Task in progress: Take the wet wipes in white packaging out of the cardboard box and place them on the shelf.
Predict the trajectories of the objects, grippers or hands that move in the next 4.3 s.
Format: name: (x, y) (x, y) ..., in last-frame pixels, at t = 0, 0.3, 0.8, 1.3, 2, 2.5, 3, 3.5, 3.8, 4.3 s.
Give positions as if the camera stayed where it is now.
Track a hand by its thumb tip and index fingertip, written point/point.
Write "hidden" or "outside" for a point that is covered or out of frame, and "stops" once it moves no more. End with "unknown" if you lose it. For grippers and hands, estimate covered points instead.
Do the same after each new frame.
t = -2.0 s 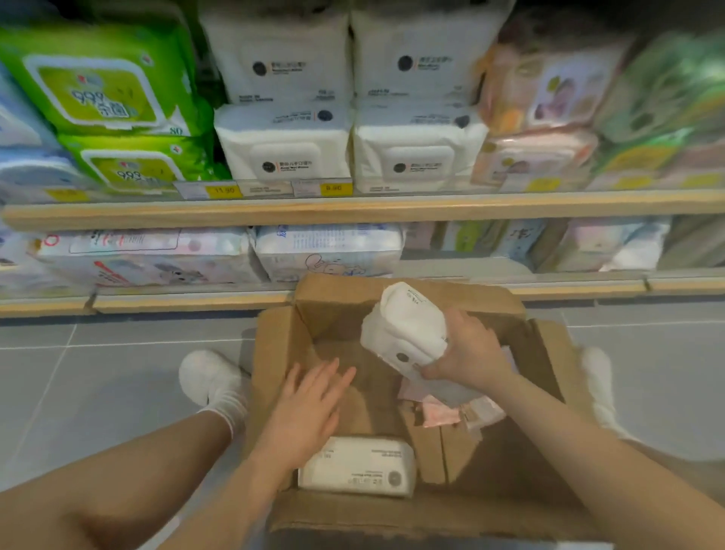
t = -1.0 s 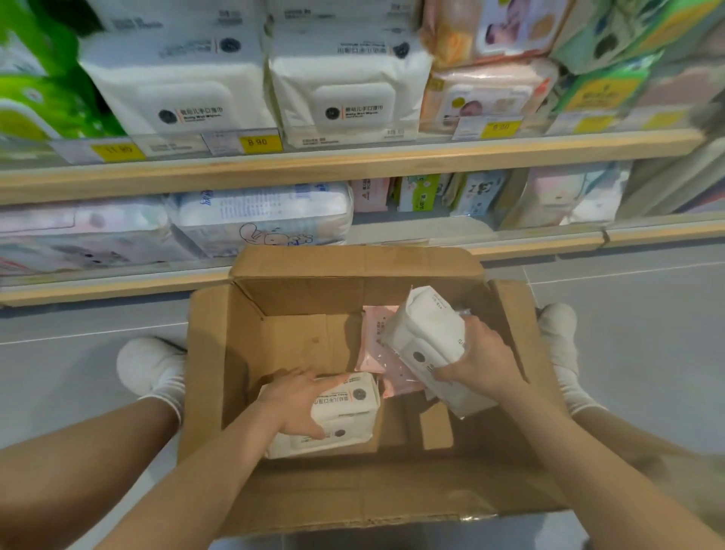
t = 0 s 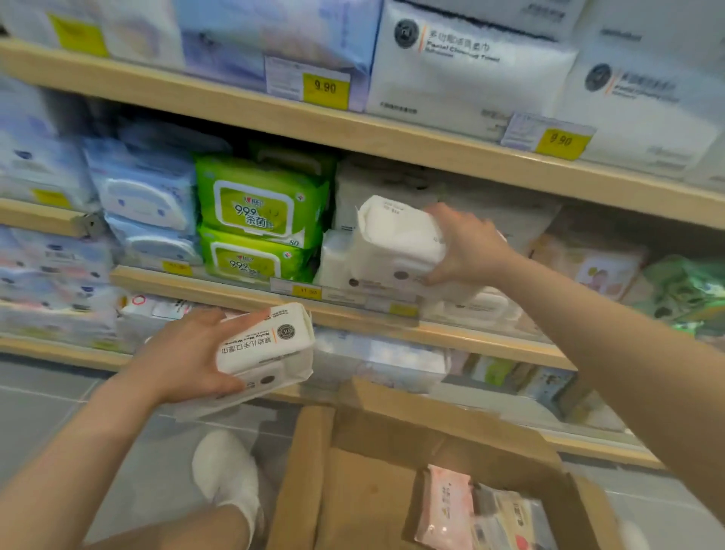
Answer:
large white wet wipes pack: (408, 249) (371, 222) stops
large white baby wipes pack: (244, 359) (230, 366) (284, 362) (400, 400) (502, 434) (520, 455) (515, 379) (492, 467) (513, 431) (489, 260)
left hand: (247, 385)/(269, 305) (229, 390)/(252, 314) (287, 384)/(313, 310) (396, 431)/(421, 331) (500, 390)/(470, 368) (528, 406)/(496, 383) (532, 450)/(483, 369) (489, 494)/(490, 405) (519, 413)/(507, 339) (399, 258)/(416, 200)
right hand: (421, 281)/(423, 212) (382, 241)/(378, 182) (383, 330)/(371, 251) (426, 438)/(426, 360) (542, 478)/(527, 421) (519, 472)/(508, 400) (525, 384)/(536, 359) (516, 502)/(489, 393) (521, 465)/(512, 374) (507, 273)/(503, 211)

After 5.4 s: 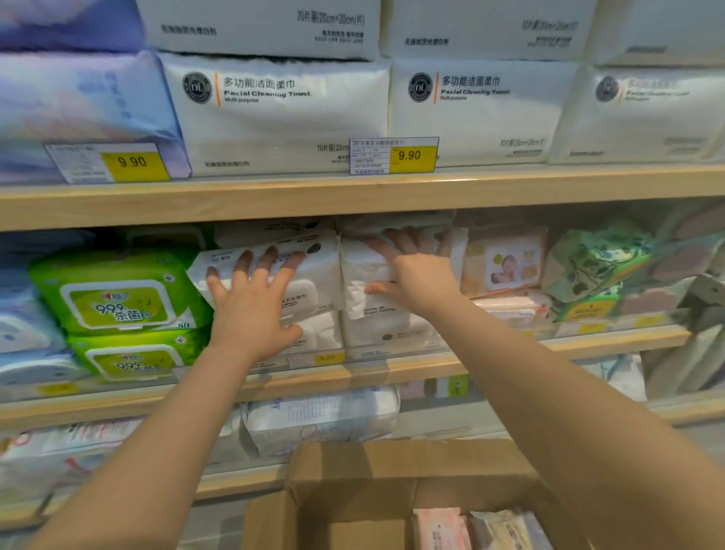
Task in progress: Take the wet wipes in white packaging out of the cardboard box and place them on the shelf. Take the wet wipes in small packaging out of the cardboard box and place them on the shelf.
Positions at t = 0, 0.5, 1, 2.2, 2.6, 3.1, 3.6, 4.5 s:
small beige cartoon wipes packet: hidden hidden hidden outside outside outside (463, 549) (436, 527)
left hand: (302, 320)/(298, 245) (309, 326)/(303, 259) (336, 364)/(335, 311) (383, 527)/(388, 465) (385, 527)/(387, 464) (442, 512)/(458, 540) outside/(443, 525) (422, 523)/(428, 518)
right hand: (365, 283)/(368, 234) (385, 296)/(384, 242) (389, 320)/(394, 261) outside outside outside outside outside/(530, 545)

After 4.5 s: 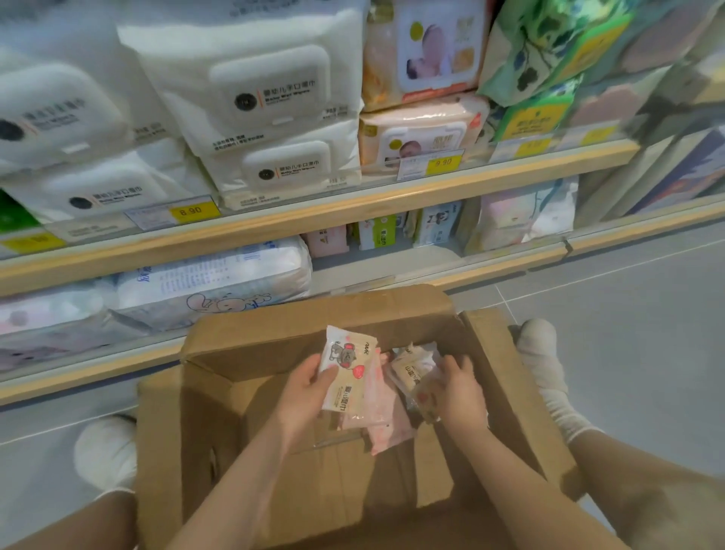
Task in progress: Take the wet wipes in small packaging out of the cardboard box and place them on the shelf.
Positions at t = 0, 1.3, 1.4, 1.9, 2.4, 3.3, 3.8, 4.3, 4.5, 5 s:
small beige cartoon wipes packet: (347, 370) (335, 312) (335, 313) (391, 278) (385, 239) (378, 238) stops
small beige cartoon wipes packet: (417, 380) (373, 233) (373, 235) (390, 227) hidden hidden hidden hidden hidden hidden
small beige cartoon wipes packet: hidden (410, 383) (410, 383) (410, 383) (410, 383) (410, 383) (410, 383) (425, 385) (411, 389) (404, 389)
left hand: (333, 369)/(340, 363) (320, 300)/(316, 307) (319, 300)/(317, 306) (377, 273)/(380, 276) (368, 328)/(358, 315) (376, 358)/(369, 315) (433, 404)/(412, 346) (440, 404)/(420, 338) (426, 416)/(413, 336) (412, 402)/(354, 329)
right hand: (435, 391)/(440, 369) (386, 236)/(391, 229) (386, 241)/(395, 229) (400, 283)/(396, 277) (395, 240)/(398, 238) (454, 349)/(455, 313) (477, 361)/(484, 329) (477, 363)/(482, 330) (475, 372)/(483, 339) (434, 400)/(421, 396)

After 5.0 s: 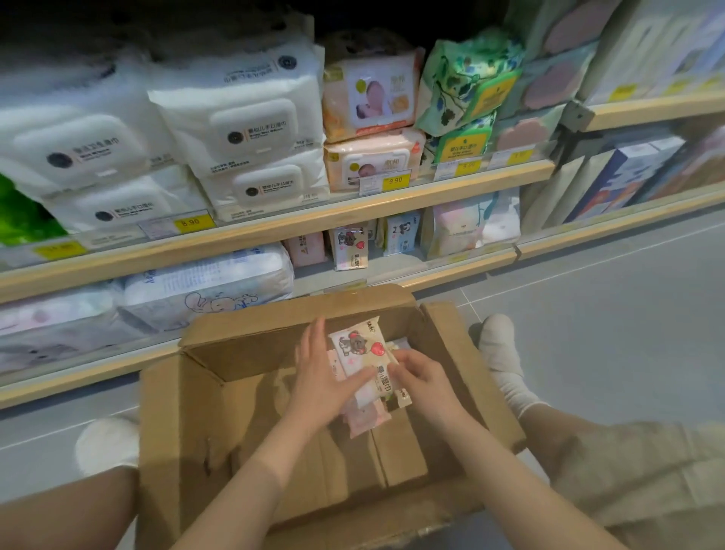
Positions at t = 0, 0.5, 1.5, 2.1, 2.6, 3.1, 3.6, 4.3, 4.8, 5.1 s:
small beige cartoon wipes packet: (367, 359) (332, 385) (314, 301) (318, 312) (320, 304) (360, 259) stops
small beige cartoon wipes packet: (399, 380) (391, 364) (388, 262) (346, 245) (344, 225) (344, 225) hidden hidden hidden hidden
left hand: (373, 369)/(325, 313) (321, 387)/(321, 373) (304, 291)/(304, 292) (306, 300)/(301, 303) (311, 292)/(310, 296) (331, 320)/(326, 310) (328, 318)/(323, 313) (365, 372)/(361, 341) (400, 378)/(377, 349) (397, 378)/(382, 343)
right hand: (391, 367)/(381, 365) (394, 371)/(398, 369) (393, 270)/(394, 268) (362, 247)/(365, 246) (342, 293)/(345, 282) (372, 256)/(373, 260) (373, 256)/(369, 262) (442, 358)/(452, 332) stops

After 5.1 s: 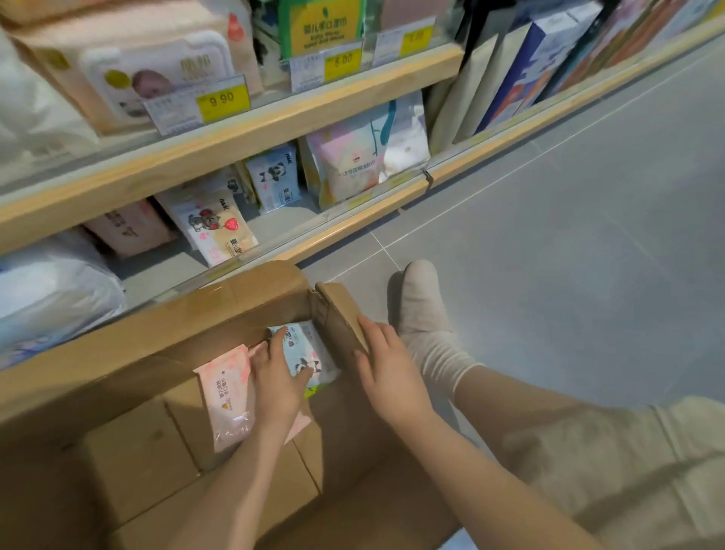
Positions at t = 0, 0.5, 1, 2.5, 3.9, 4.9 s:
small blue panda wipes packet: (301, 354) (223, 422) (145, 475) (189, 287) (274, 197) (287, 193)
small green wipes packet: (317, 387) (317, 387) (247, 396) (280, 189) (262, 185) (262, 185)
left hand: (309, 371)/(283, 332) (231, 441)/(204, 404) (151, 489)/(118, 459) (199, 305)/(164, 267) (234, 321)/(238, 303) (246, 329)/(240, 290)
right hand: (356, 346)/(359, 312) (323, 379)/(312, 342) (252, 399)/(257, 365) (295, 188)/(301, 190) (305, 197)/(296, 200) (349, 329)/(350, 299)

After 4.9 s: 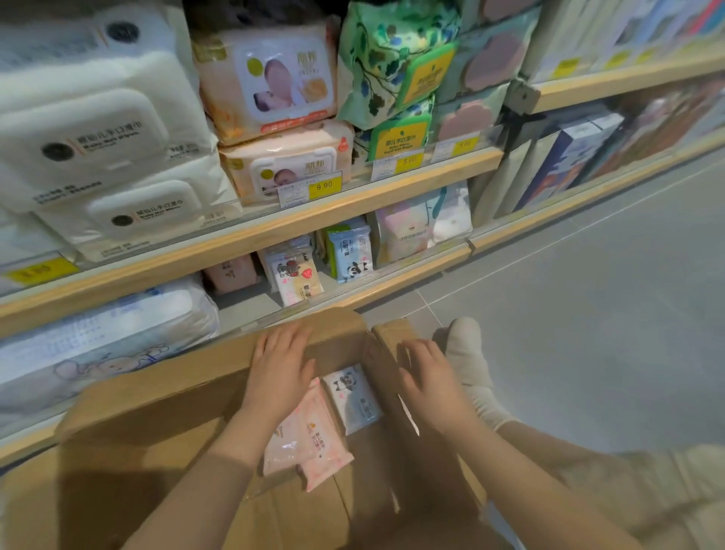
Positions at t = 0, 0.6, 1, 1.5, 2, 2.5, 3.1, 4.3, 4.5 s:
small blue panda wipes packet: (352, 398) (352, 398) (357, 395) (334, 419) (279, 461) (274, 454) (258, 448) (288, 339) (289, 331)
small beige cartoon wipes packet: hidden hidden hidden (352, 395) (352, 395) (352, 395) (345, 397) (360, 259) (345, 252)
left hand: (313, 359)/(311, 326) (349, 427)/(344, 392) (358, 433)/(346, 380) (349, 460)/(320, 388) (305, 533)/(257, 419) (258, 460)/(254, 442) (250, 452)/(249, 440) (277, 340)/(277, 323) (279, 333)/(280, 315)
right hand: (399, 367)/(400, 342) (408, 384)/(409, 356) (407, 386)/(407, 358) (406, 394)/(411, 361) (302, 450)/(292, 442) (310, 449)/(298, 446) (344, 392)/(355, 387) (374, 258)/(373, 257) (359, 254)/(359, 257)

